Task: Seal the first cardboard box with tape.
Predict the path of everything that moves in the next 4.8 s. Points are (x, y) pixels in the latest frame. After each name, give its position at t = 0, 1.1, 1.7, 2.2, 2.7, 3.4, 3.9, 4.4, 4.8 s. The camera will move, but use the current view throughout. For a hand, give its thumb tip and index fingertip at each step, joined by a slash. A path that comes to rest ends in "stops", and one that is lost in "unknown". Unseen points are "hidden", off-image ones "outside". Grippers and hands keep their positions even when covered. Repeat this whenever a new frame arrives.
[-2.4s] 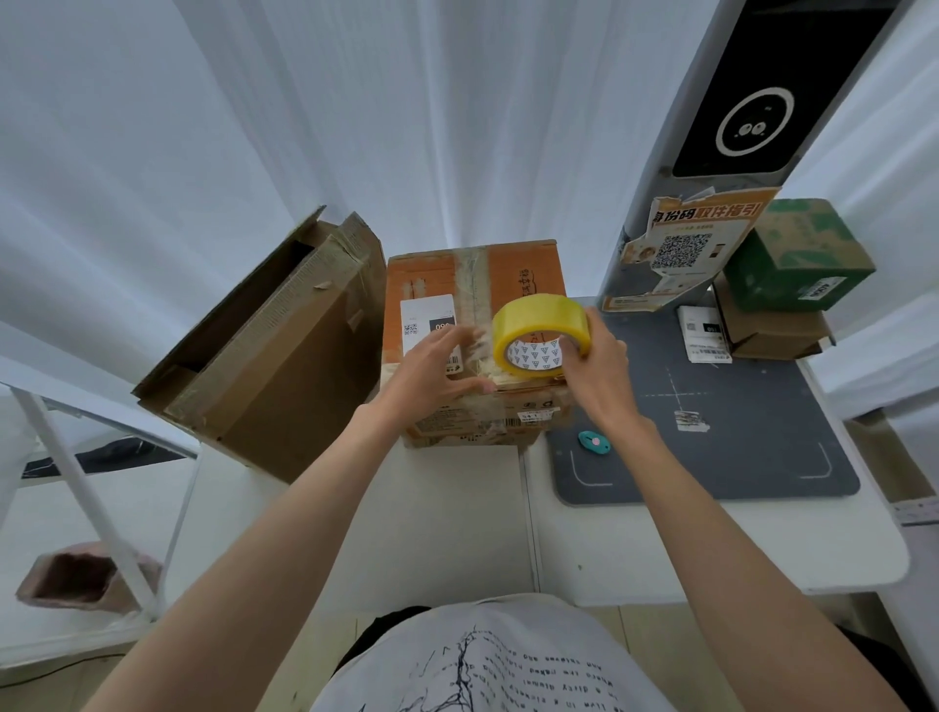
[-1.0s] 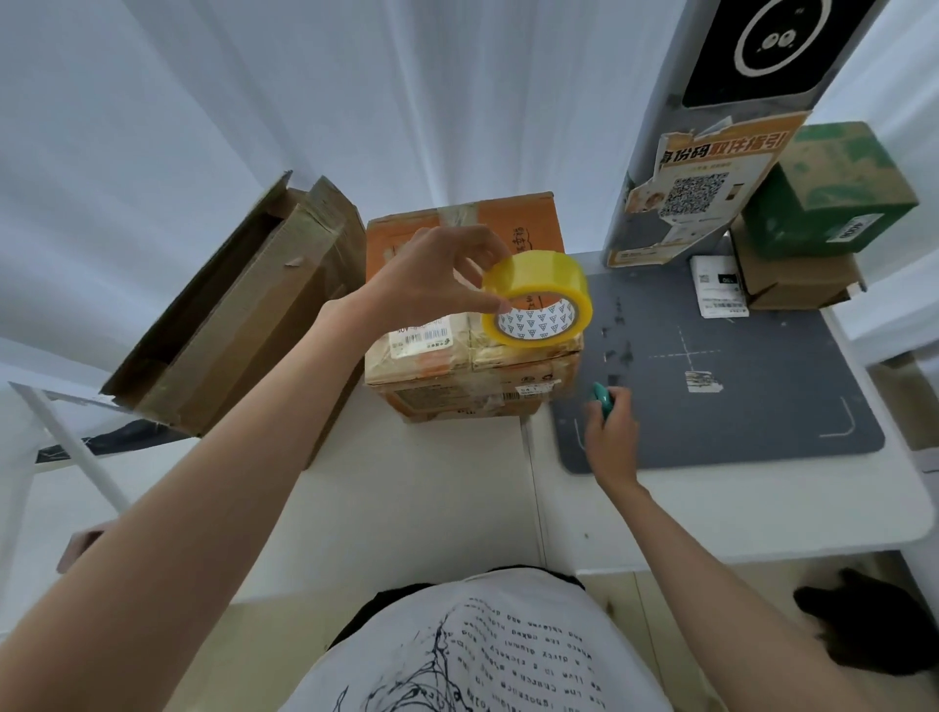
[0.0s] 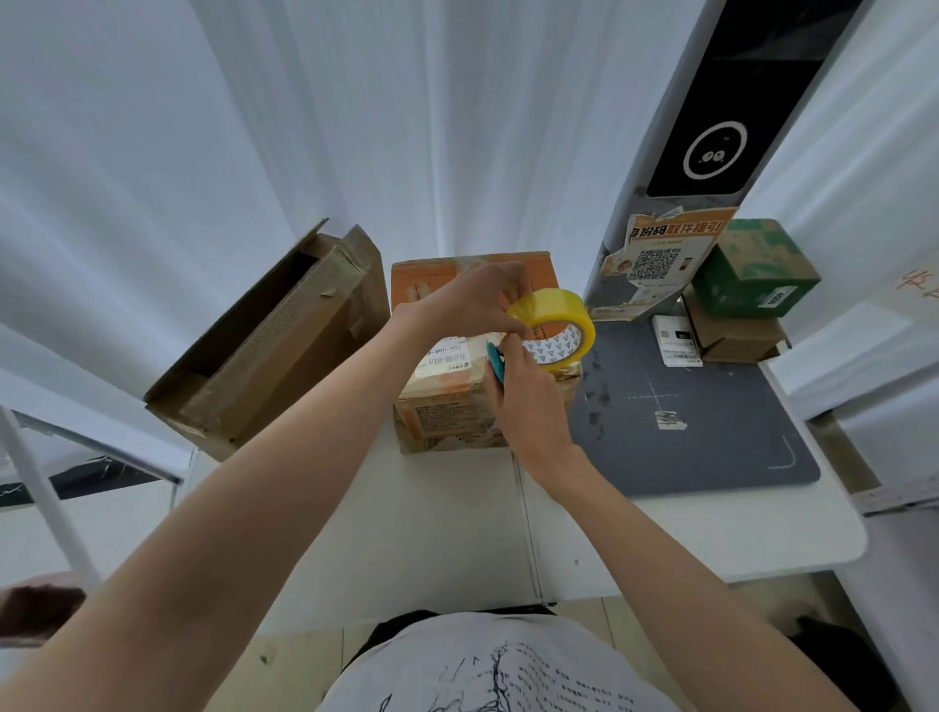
yellow tape roll: (550, 329) (551, 329) (553, 330) (571, 319) (582, 325) (582, 324) (535, 326) (530, 331) (527, 337)
small teal cutter: (496, 363) (576, 334) (571, 341) (590, 330) (604, 338) (607, 334) (580, 325) (564, 343) (564, 347)
left hand: (530, 338)/(524, 301) (503, 346)/(510, 313) (495, 367)/(489, 366) (491, 377)/(491, 374) (488, 370)/(494, 369) (499, 367)/(482, 313) (490, 308)/(489, 274) (521, 342)/(534, 314) (517, 348)/(525, 330)
right hand: (486, 361)/(501, 347) (534, 308)/(552, 329) (532, 316)/(542, 338) (554, 303)/(563, 326) (566, 309)/(575, 328) (569, 303)/(576, 324) (551, 290)/(550, 313) (549, 294)/(540, 318) (556, 296)/(545, 323)

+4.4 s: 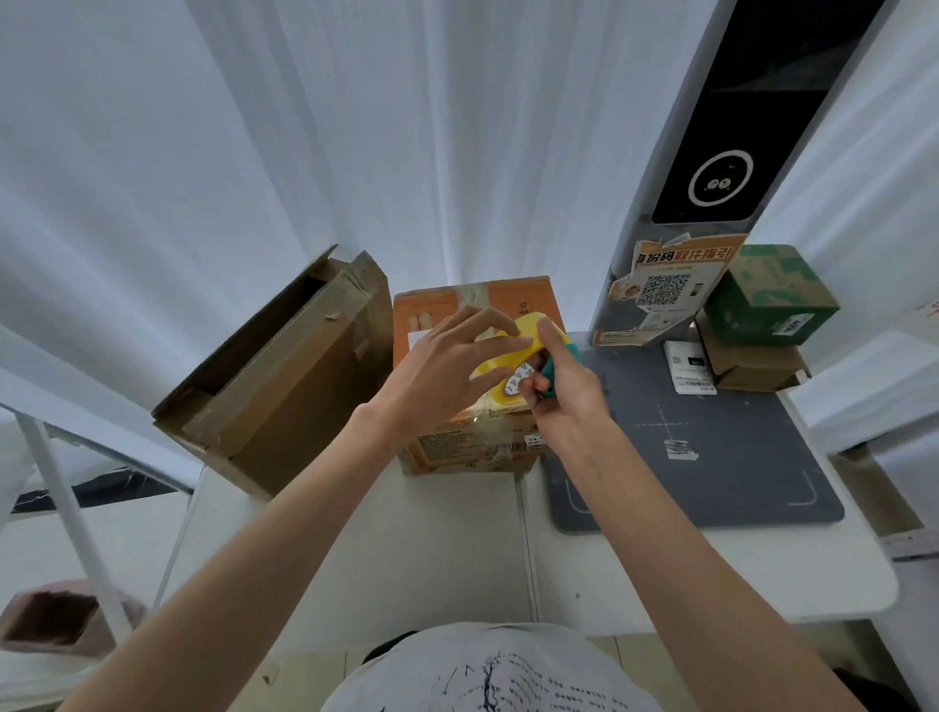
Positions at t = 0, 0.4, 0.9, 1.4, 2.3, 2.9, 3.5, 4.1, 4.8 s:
yellow tape roll: (521, 358) (518, 365) (520, 361) (511, 361) (505, 330) (500, 326) (496, 339) stops
small teal cutter: (553, 371) (553, 375) (559, 375) (593, 461) hidden hidden hidden hidden hidden
left hand: (511, 369)/(524, 342) (505, 376)/(516, 357) (524, 374)/(530, 302) (507, 369)/(511, 318) (500, 297)/(492, 281) (506, 334)/(499, 283) (505, 327)/(485, 296) (507, 314)/(481, 307) (498, 323)/(482, 311)
right hand: (540, 322)/(534, 345) (547, 324)/(539, 350) (560, 320)/(543, 346) (598, 439)/(592, 441) (484, 377)/(498, 348) (468, 349)/(477, 332) (461, 378)/(466, 348) (461, 375)/(470, 344) (465, 374)/(471, 341)

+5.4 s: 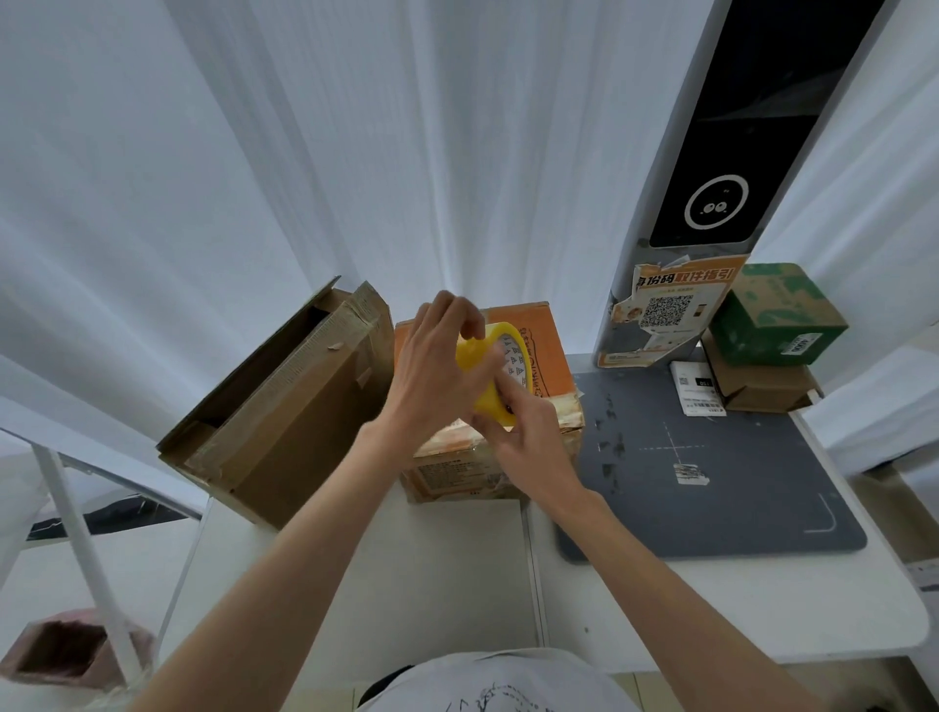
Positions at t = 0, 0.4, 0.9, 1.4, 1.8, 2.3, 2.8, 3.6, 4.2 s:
yellow tape roll: (493, 373) (466, 382) (465, 380) (465, 380) (476, 371) (471, 377) (478, 370) stops
left hand: (495, 339)/(479, 339) (478, 298)/(479, 333) (461, 299)/(457, 329) (469, 300)/(469, 328) (466, 291)/(466, 319) (450, 295)/(443, 338) (472, 312)/(492, 311) (475, 368)/(463, 324) (476, 319)/(495, 319)
right hand: (461, 406)/(469, 383) (442, 431)/(454, 420) (440, 432)/(453, 417) (438, 429)/(452, 418) (443, 419)/(457, 406) (437, 425)/(451, 414) (455, 426)/(461, 408) (464, 425)/(475, 403) (479, 363)/(458, 364)

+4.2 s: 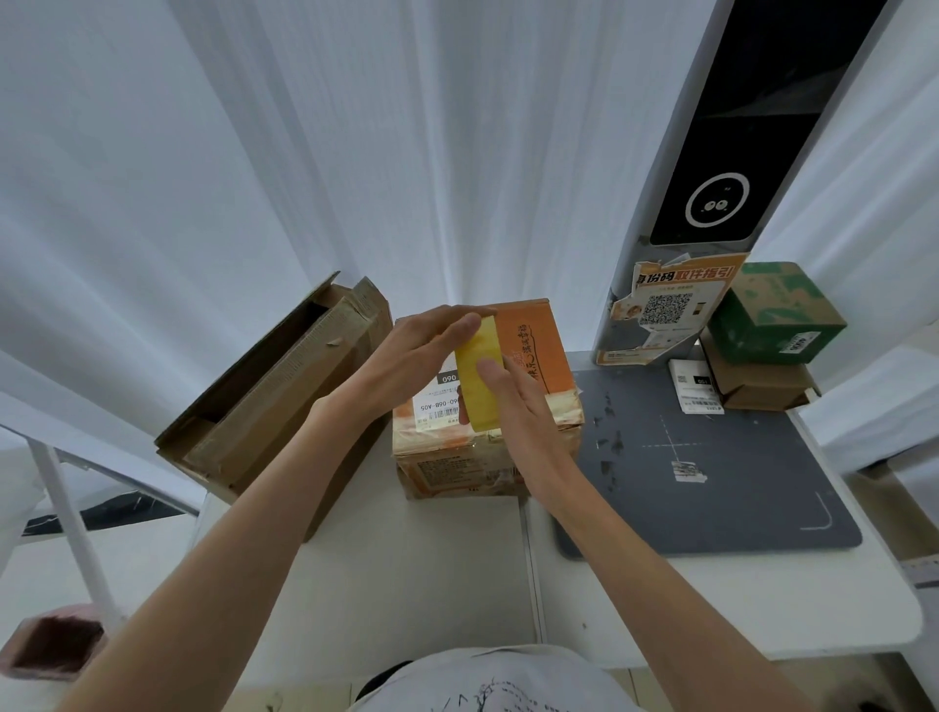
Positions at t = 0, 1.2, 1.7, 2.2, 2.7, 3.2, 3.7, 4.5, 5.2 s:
yellow tape roll: (481, 371) (491, 370) (493, 365) (499, 367) (490, 389) (486, 397) (493, 370) (489, 371) (477, 392)
left hand: (477, 315)/(496, 315) (478, 365)/(473, 337) (485, 354)/(474, 327) (485, 348)/(483, 332) (473, 385)/(475, 342) (473, 399)/(469, 353) (475, 346)/(480, 327) (476, 342)/(471, 335) (462, 358)/(460, 356)
right hand: (480, 359)/(459, 360) (488, 352)/(472, 343) (496, 351)/(467, 339) (501, 356)/(477, 356) (495, 369)/(487, 403) (493, 379)/(484, 410) (501, 343)/(469, 364) (490, 352)/(468, 358) (475, 368)/(454, 367)

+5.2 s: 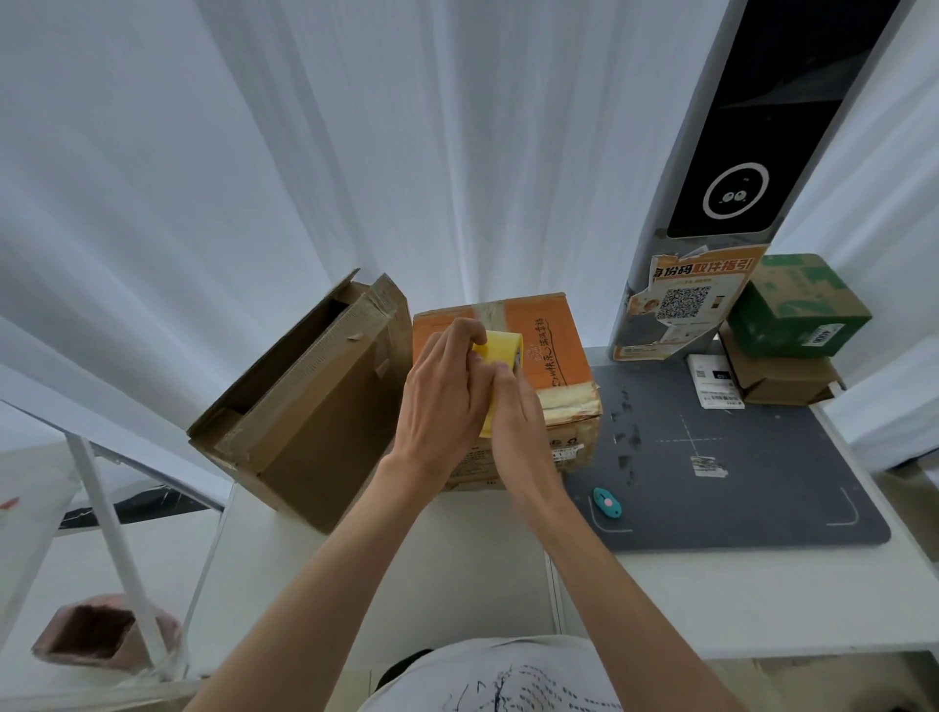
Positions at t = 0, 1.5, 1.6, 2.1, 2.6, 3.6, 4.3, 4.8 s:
yellow tape roll: (497, 379) (507, 382) (506, 384) (511, 381) (507, 374) (501, 410) (514, 427) (513, 432)
left hand: (482, 347)/(480, 344) (499, 370)/(501, 344) (497, 370)/(497, 346) (497, 390)/(493, 373) (492, 327)/(492, 334) (508, 397)/(518, 361) (524, 394)/(509, 375) (527, 402)/(503, 386)
right hand: (495, 355)/(475, 354) (514, 350)/(506, 343) (510, 353)/(503, 344) (508, 358)/(491, 363) (500, 360)/(488, 334) (515, 358)/(501, 379) (513, 357)/(526, 395) (517, 368)/(520, 388)

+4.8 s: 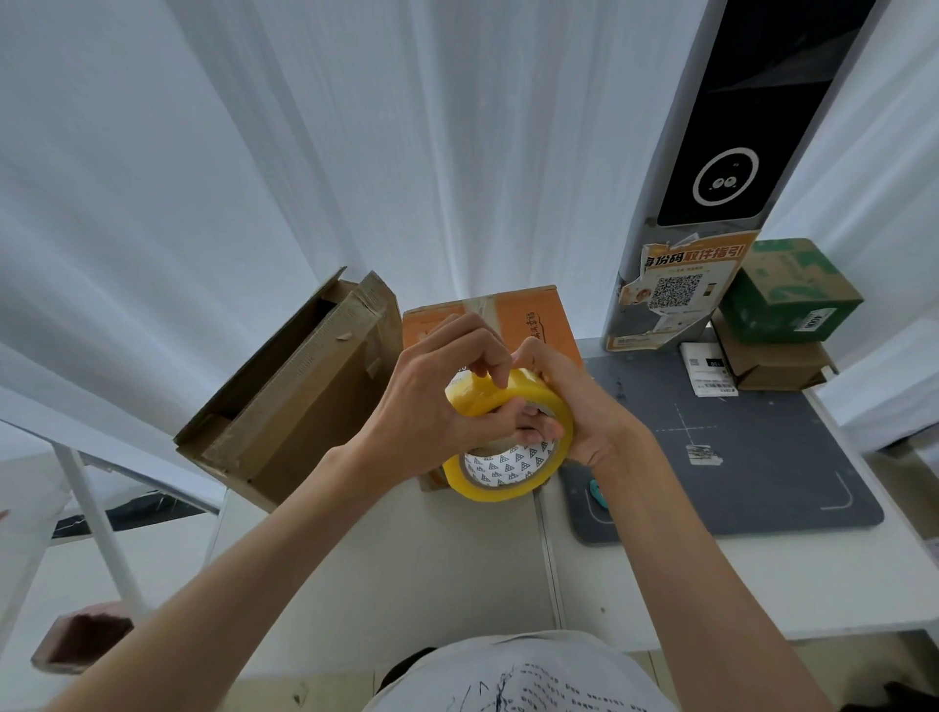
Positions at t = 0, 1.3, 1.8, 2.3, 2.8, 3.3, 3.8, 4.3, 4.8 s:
yellow tape roll: (505, 433) (511, 415) (511, 428) (517, 431) (505, 444) (498, 379) (485, 378) (486, 372) (475, 376)
left hand: (518, 401)/(493, 386) (523, 371)/(501, 357) (525, 388)/(500, 376) (535, 382)/(516, 366) (523, 395)/(492, 374) (473, 361)/(472, 349) (455, 355)/(456, 352) (445, 366)/(442, 366) (442, 367)/(433, 359)
right hand: (507, 367)/(511, 387) (505, 347)/(519, 373) (504, 359)/(516, 384) (511, 352)/(524, 389) (496, 370)/(514, 394) (501, 343)/(483, 370) (486, 357)/(480, 391) (478, 363)/(479, 395) (475, 361)/(471, 391)

